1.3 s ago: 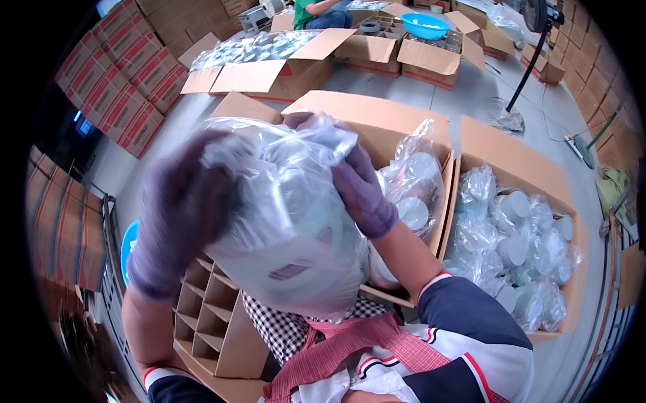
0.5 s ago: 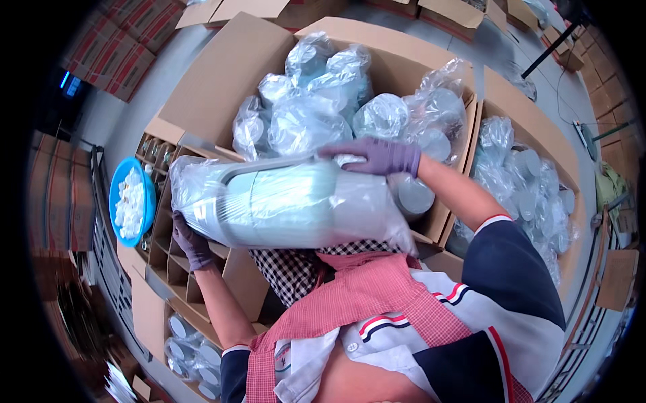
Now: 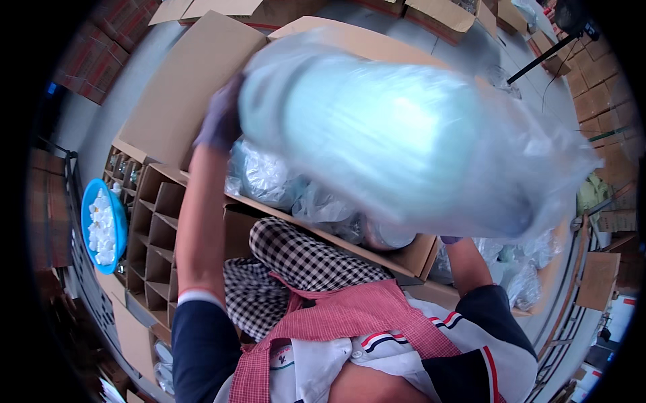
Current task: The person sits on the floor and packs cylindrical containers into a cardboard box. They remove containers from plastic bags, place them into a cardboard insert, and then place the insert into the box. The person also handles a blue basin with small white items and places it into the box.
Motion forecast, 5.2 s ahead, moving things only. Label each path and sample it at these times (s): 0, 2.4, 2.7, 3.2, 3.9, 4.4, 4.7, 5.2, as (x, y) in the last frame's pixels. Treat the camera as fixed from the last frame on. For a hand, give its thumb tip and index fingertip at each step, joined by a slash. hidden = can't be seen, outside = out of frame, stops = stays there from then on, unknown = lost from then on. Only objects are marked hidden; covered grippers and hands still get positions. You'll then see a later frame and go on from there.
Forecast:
printed cardboard box with empty dividers: (167, 242) (180, 297) (205, 205) (196, 310) (181, 221) (154, 244) (184, 216) (145, 226)
flat cardboard sheet: hidden hidden (200, 193) (188, 249) (161, 379) (222, 269) (294, 283) (304, 352)
left hand: (241, 73)/(255, 81) (146, 347)/(130, 313) (305, 298)/(285, 275) (157, 374)/(140, 364) outside (255, 304)/(262, 292) (199, 322)/(200, 309) (133, 357)/(117, 344)
right hand: (418, 174)/(423, 151) (243, 396)/outside unknown

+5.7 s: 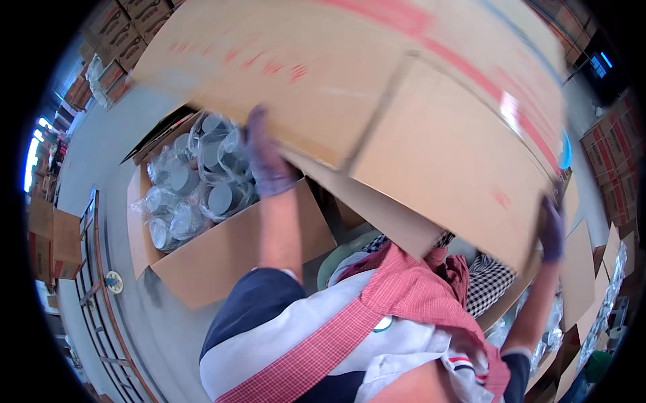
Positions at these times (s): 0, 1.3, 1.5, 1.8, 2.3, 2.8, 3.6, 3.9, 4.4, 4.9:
printed cardboard box with empty dividers: (384, 111) (355, 63) (355, 63) (355, 63) (355, 63) (355, 63) (355, 63) (355, 63) hidden hidden
blue basin of white stoppers: (564, 151) (564, 151) (564, 151) (543, 127) (522, 63) (470, 85) hidden hidden hidden hidden
white plastic stopper: hidden hidden hidden hidden hidden hidden hidden (557, 151) (555, 154) (560, 176)
left hand: (258, 113)/(262, 102) (494, 212)/(493, 210) (524, 177)/(526, 174) (517, 122)/(512, 126) (484, 63)/(478, 63) (443, 98)/(439, 100) (501, 80)/(499, 68) (535, 119)/(529, 114) (538, 133)/(541, 126) (549, 144)/(553, 145)
right hand: (548, 198)/(554, 180) (490, 316)/(505, 316) (518, 295)/(534, 296) (568, 201)/(574, 200) (539, 132)/(541, 128) (483, 112)/(488, 121) (535, 114)/(533, 114) (551, 154)/(555, 154) (551, 163)/(557, 158) (553, 178)/(558, 178)

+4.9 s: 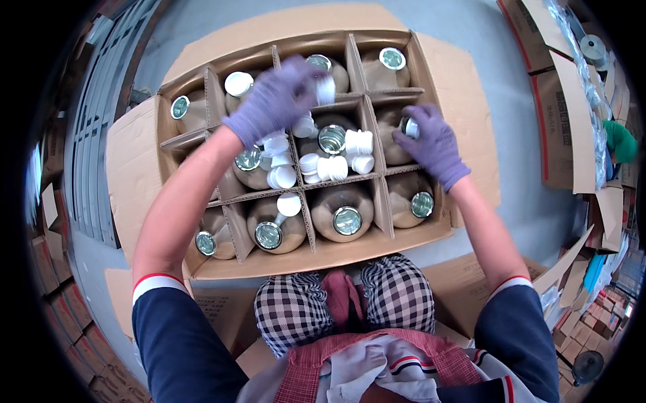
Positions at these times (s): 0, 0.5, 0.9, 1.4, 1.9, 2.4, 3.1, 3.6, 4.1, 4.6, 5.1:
white plastic stopper: (324, 91) (314, 64) stops
white plastic stopper: (358, 142) (358, 142) (349, 155) (390, 54) (389, 60) stops
white plastic stopper: hidden hidden (267, 131) (278, 127) (248, 149) (247, 152) stops
white plastic stopper: hidden (332, 168) (332, 168) (332, 168) (333, 165) (328, 133) (325, 138) stops
white plastic stopper: hidden hidden (270, 158) (270, 158) (270, 158) (277, 145) (187, 166) stops
white plastic stopper: (289, 205) (289, 205) (289, 205) (289, 205) (289, 205) (289, 205) (289, 205) (289, 205) (289, 194) (264, 232) (264, 232)
white plastic stopper: (283, 177) (283, 177) (283, 177) (283, 177) (283, 177) (283, 177) (283, 177) (283, 176) (235, 207) (201, 230) (201, 236)
white plastic stopper: (362, 163) (362, 163) (362, 163) (362, 163) (362, 163) (362, 163) (362, 163) (355, 155) (409, 152) (411, 198) (427, 199)
white plastic stopper: (311, 166) (311, 166) (311, 166) (311, 166) (311, 166) (311, 166) (311, 166) (311, 166) (311, 166) (311, 166) (335, 188)
left hand: (311, 90)/(321, 72) (314, 85)/(313, 57) (179, 95)/(164, 90) (290, 144)/(275, 119) (254, 161)/(254, 134) (282, 149)/(279, 121) (179, 162)/(181, 151) (280, 180)/(284, 158) (289, 215)/(283, 186) (210, 224)/(184, 212) (239, 170)/(245, 138)
right hand: (397, 134)/(407, 114) (422, 123)/(410, 108) (356, 160)/(338, 142) (375, 51)/(383, 35) (333, 172)/(330, 141) (328, 159)/(322, 133) (317, 101)/(314, 119) (338, 140)/(359, 122) (421, 169)/(418, 142) (395, 183)/(398, 161) (336, 189)/(331, 164)

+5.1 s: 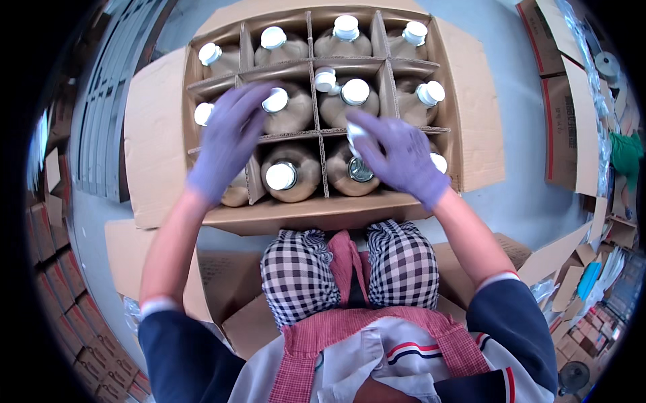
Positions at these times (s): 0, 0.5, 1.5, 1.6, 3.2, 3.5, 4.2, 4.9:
grey thermos shell: hidden hidden (242, 347) (239, 342) (335, 383) (378, 401) outside (321, 384)
clear plastic bag: hidden hidden (243, 348) (242, 341) (257, 220) hidden (141, 326) (253, 315)
round grey thermos base cap: hidden hidden hidden hidden (260, 369) (395, 393) (332, 400) (342, 252)
white plastic stopper: (357, 136) (367, 175) (364, 177) (364, 177) hidden hidden hidden hidden
white plastic stopper: (325, 80) (160, 113) hidden hidden hidden hidden hidden hidden
left hand: (262, 114)/(273, 84) (185, 101)/(151, 99) (242, 354)/(231, 349) (239, 348)/(225, 341) outside/(93, 362) unknown
right hand: (356, 141)/(353, 119) (370, 154)/(367, 151) (457, 209)/(439, 183) (435, 222)/(419, 192) outside/(308, 244) outside/(395, 349) (404, 255)/(353, 160) (586, 172)/(410, 176)

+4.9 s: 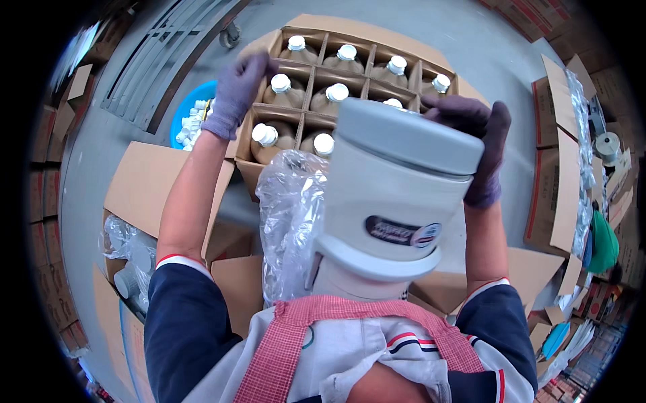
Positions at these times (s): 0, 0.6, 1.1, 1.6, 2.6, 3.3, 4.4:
grey thermos shell: (384, 212) (384, 210) (393, 271) (343, 318) (379, 264) (370, 268) (407, 343)
round grey thermos base cap: (409, 136) (380, 130) (419, 101) (452, 156) (520, 115) (413, 182) (485, 345)
silvery glass thermos liner: (273, 144) (283, 124) (334, 44) (354, 190) (397, 203) hidden hidden
left hand: (273, 75)/(278, 68) (273, 150)/(273, 126) (324, 28)/outside (279, 207)/(370, 22) (386, 121)/(478, 85) (364, 240)/(401, 163) (484, 368)/(487, 351)
right hand: (507, 112)/(442, 111) (475, 106)/(429, 85) (405, 88)/(372, 83) (422, 222)/(408, 128) (492, 97)/(474, 56) (519, 158)/(441, 150) (509, 284)/(502, 248)

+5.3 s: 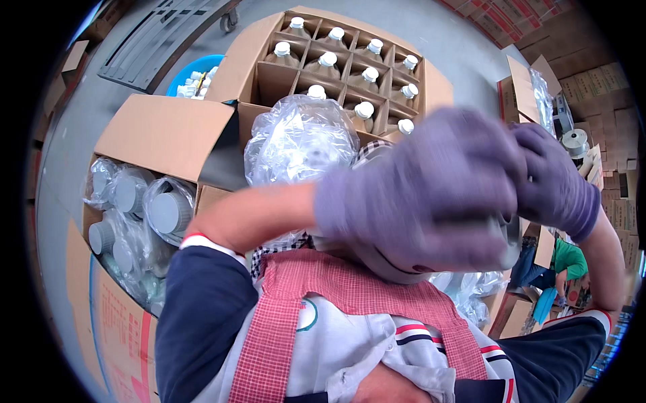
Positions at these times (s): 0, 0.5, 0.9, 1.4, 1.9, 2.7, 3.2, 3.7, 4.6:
grey thermos shell: (404, 252) (411, 174) (363, 125) (352, 150) (366, 147) (339, 173) (341, 130) (518, 267) (426, 392)
clear plastic bag: (301, 146) (262, 75) outside (381, 62) (380, 85) (339, 155) (316, 128) (528, 300) (423, 395)
round grey thermos base cap: (500, 217) (468, 129) (378, 61) (368, 84) (393, 75) hidden hidden hidden hidden
left hand: (483, 205)/(486, 166) outside outside (323, 73)/(333, 64) (294, 96)/(306, 85) (288, 242)/(297, 242) (308, 225)/(319, 216) (602, 163)/(598, 175) (410, 280)/(409, 280)
right hand: (500, 199)/(492, 173) (491, 104)/(482, 93) (432, 24)/(414, 23) (446, 122)/(445, 114) (389, 220)/(397, 214) (328, 232)/(351, 210) (293, 159)/(303, 142) (532, 311)/(531, 307) outside

